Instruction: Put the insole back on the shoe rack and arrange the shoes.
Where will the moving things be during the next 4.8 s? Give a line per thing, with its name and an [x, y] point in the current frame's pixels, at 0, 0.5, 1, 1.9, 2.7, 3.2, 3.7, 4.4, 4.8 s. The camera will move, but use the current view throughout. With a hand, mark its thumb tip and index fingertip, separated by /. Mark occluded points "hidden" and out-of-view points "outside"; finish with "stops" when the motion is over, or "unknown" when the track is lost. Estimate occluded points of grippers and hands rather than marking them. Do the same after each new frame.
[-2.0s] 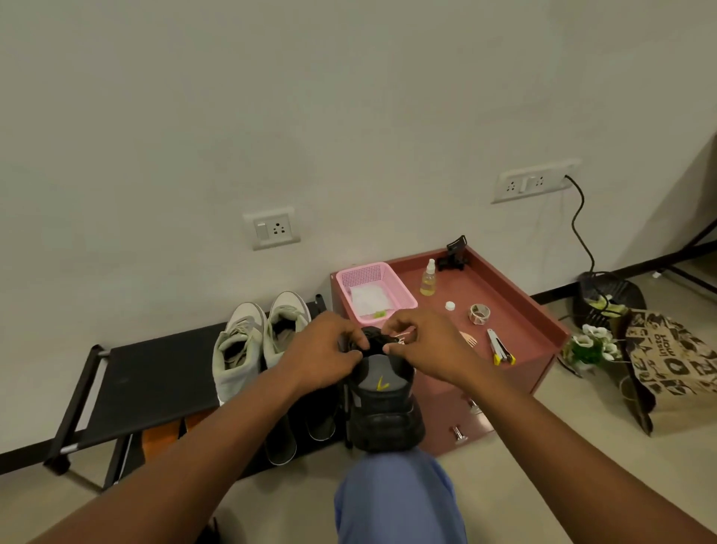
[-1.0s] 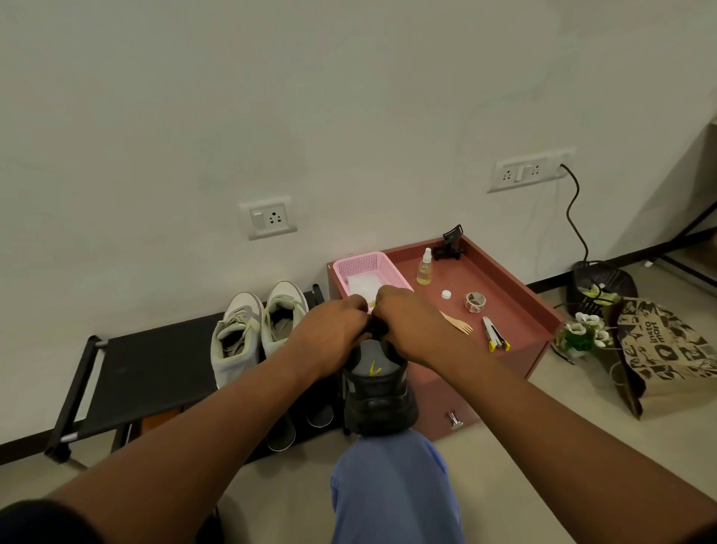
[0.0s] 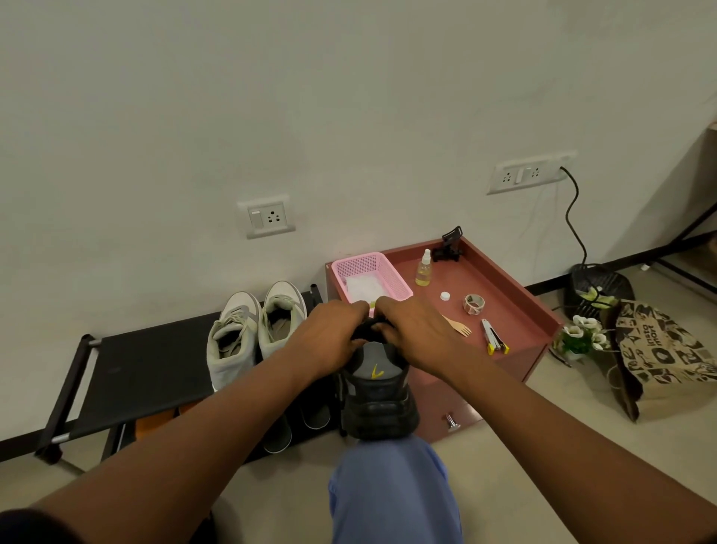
left hand: [369, 334]/[364, 318] [344, 338]/[355, 340] [322, 337]/[329, 339] [346, 344]/[365, 344] [377, 324]/[370, 319] [353, 321]/[364, 327] [342, 324]/[357, 323] [350, 321]/[359, 323] [355, 323]/[360, 323]
right hand: [378, 322]/[382, 322] [403, 332]/[390, 340] [416, 332]/[414, 338] [373, 338]/[372, 337] [391, 313]/[380, 310] [368, 331]/[329, 335] [365, 330]/[328, 334] [373, 331]/[363, 337] [361, 296]/[379, 283]

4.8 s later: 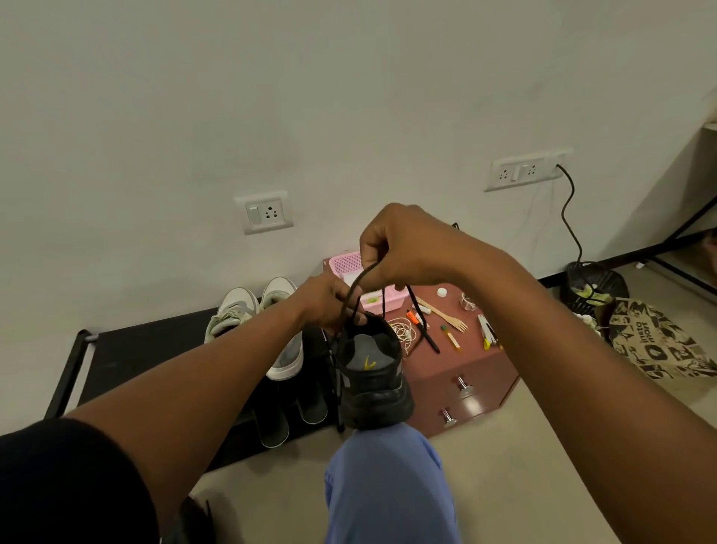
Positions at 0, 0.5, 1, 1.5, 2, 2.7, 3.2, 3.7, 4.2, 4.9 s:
left hand: [353, 317]/[357, 317] [368, 320]/[365, 314] [372, 321]/[371, 314] [357, 322]/[355, 323] [342, 309]/[362, 307] [366, 313]/[360, 310] [362, 315]/[343, 314] [360, 316]/[342, 311] [362, 315]/[352, 314] [339, 307]/[353, 314]
right hand: [359, 288]/[376, 275] [352, 220]/[357, 214] [391, 201]/[361, 196] [366, 318]/[361, 320] [367, 328]/[360, 327] [382, 295]/[370, 274] [379, 313]/[372, 310] [373, 317]/[377, 315] [370, 323]/[369, 323] [321, 342]/[322, 362]

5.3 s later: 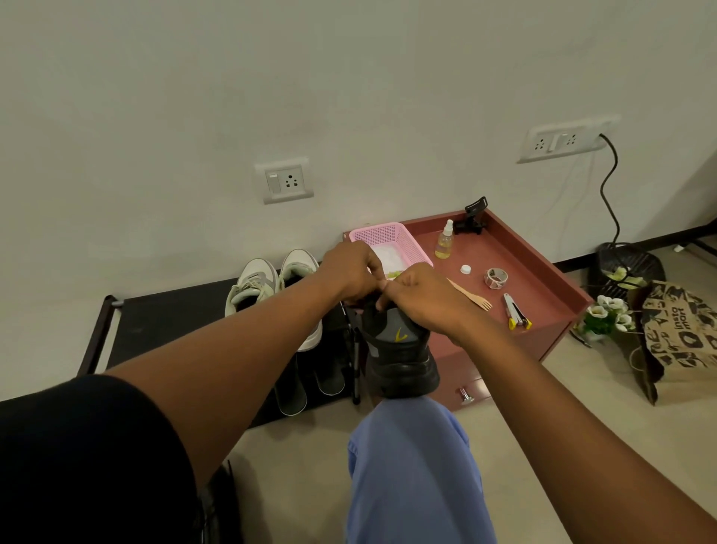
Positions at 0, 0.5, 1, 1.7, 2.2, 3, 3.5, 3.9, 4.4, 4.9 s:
left hand: [376, 285]/[384, 284] [380, 277]/[388, 283] [381, 289]/[386, 285] [393, 285]/[383, 281] [392, 285]/[387, 285] [384, 279]/[378, 283] [383, 276]/[377, 281] [379, 292]/[382, 291] [380, 278]/[371, 260] [380, 288]/[373, 266]
right hand: [385, 284]/[387, 312] [400, 298]/[391, 300] [395, 281]/[398, 284] [408, 279]/[400, 283] [408, 286]/[400, 288] [403, 292]/[401, 290] [403, 286]/[405, 276] [409, 287]/[405, 283] [386, 292]/[393, 283] [384, 276]/[387, 274]

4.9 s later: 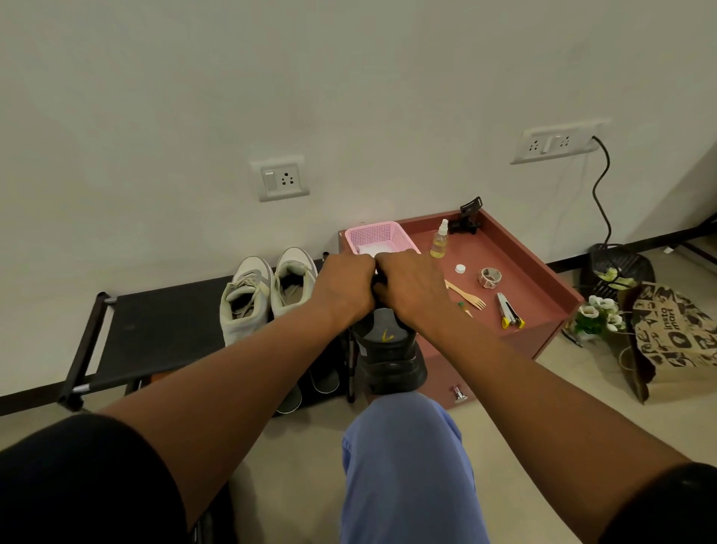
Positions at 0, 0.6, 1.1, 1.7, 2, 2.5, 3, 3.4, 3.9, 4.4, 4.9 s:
black sneaker with yellow logo: [390, 342] [389, 340] [384, 331] [263, 444] [239, 480] [248, 524] [261, 476] [256, 477] [266, 468] stops
black sneaker with yellow logo: [215, 517] [215, 517] [215, 517] [215, 517] [215, 517] [215, 517] [215, 517] [198, 513] [215, 517] [229, 505] [214, 535]
left hand: [375, 285]/[369, 264] [375, 300]/[359, 283] [364, 293]/[351, 284] [240, 386]/[234, 364] [220, 415]/[213, 401] [240, 462]/[249, 440] [266, 488]/[271, 470] [229, 495]/[219, 475] [173, 540]/outside [201, 529]/[208, 526] [168, 514]/[154, 517]
right hand: [380, 274]/[382, 272] [392, 292]/[404, 281] [402, 277]/[407, 272] [256, 370]/[273, 345] [227, 409]/[247, 390] [256, 467]/[260, 462] [293, 434]/[284, 441] [266, 490]/[274, 465] [201, 526]/[209, 503] [224, 519]/[236, 508] [211, 490]/[225, 484]

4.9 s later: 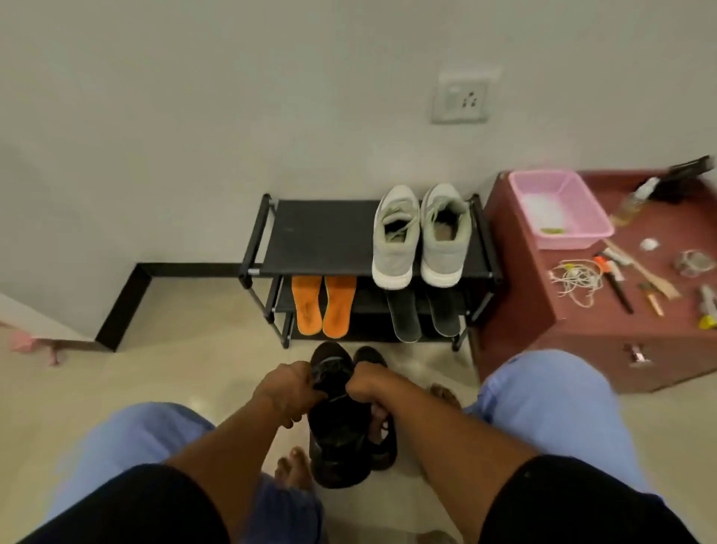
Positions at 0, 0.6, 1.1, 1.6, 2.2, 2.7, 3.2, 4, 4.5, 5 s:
black sneaker with yellow logo: [338, 421] [528, 328] [605, 308] [587, 322] [574, 315] [575, 314] [579, 316] [589, 315] [579, 316] [575, 314]
left hand: [322, 393]/[311, 391] [542, 265]/[549, 249] [624, 241]/[588, 242] [615, 251]/[572, 263] [545, 239]/[542, 249] [533, 234]/[527, 241] [560, 223]/[540, 238] [639, 223]/[600, 236] [622, 256]/[619, 264] [625, 263]/[601, 255]
right hand: [353, 386]/[361, 386] [648, 287]/[636, 295] outside [662, 277]/[685, 292] [703, 261]/[700, 286] outside [703, 273]/[711, 295] [675, 225]/[656, 242] outside/[691, 231] [714, 230]/[686, 235]

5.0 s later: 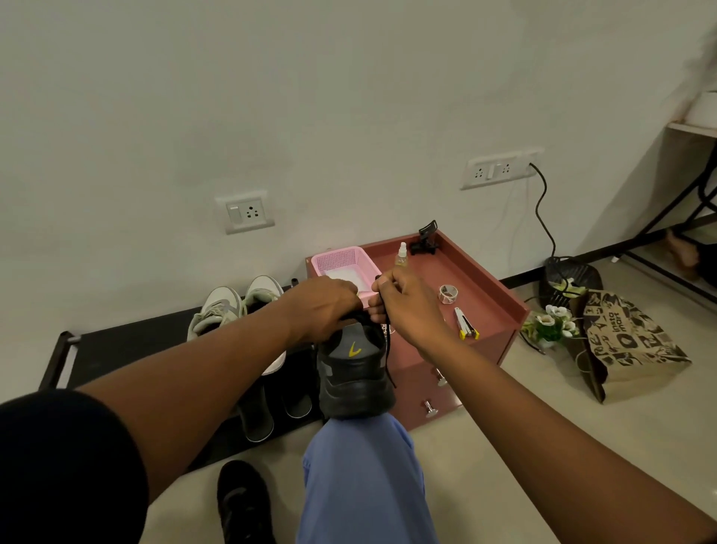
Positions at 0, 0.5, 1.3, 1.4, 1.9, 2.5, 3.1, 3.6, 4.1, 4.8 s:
left hand: [351, 320]/[345, 315] [329, 308]/[341, 317] [310, 311]/[331, 320] [313, 316]/[335, 321] [316, 312]/[332, 321] [314, 314]/[331, 319] [324, 315]/[339, 314] [338, 304]/[343, 304] [348, 312]/[343, 311] [329, 309]/[342, 310]
right hand: [388, 283]/[376, 290] [337, 320]/[331, 318] [358, 319]/[326, 326] [361, 317]/[329, 327] [361, 316]/[327, 328] [350, 323]/[321, 330] [327, 323]/[321, 324] [332, 273]/[333, 277] [344, 231]/[329, 223] [344, 340]/[350, 345]

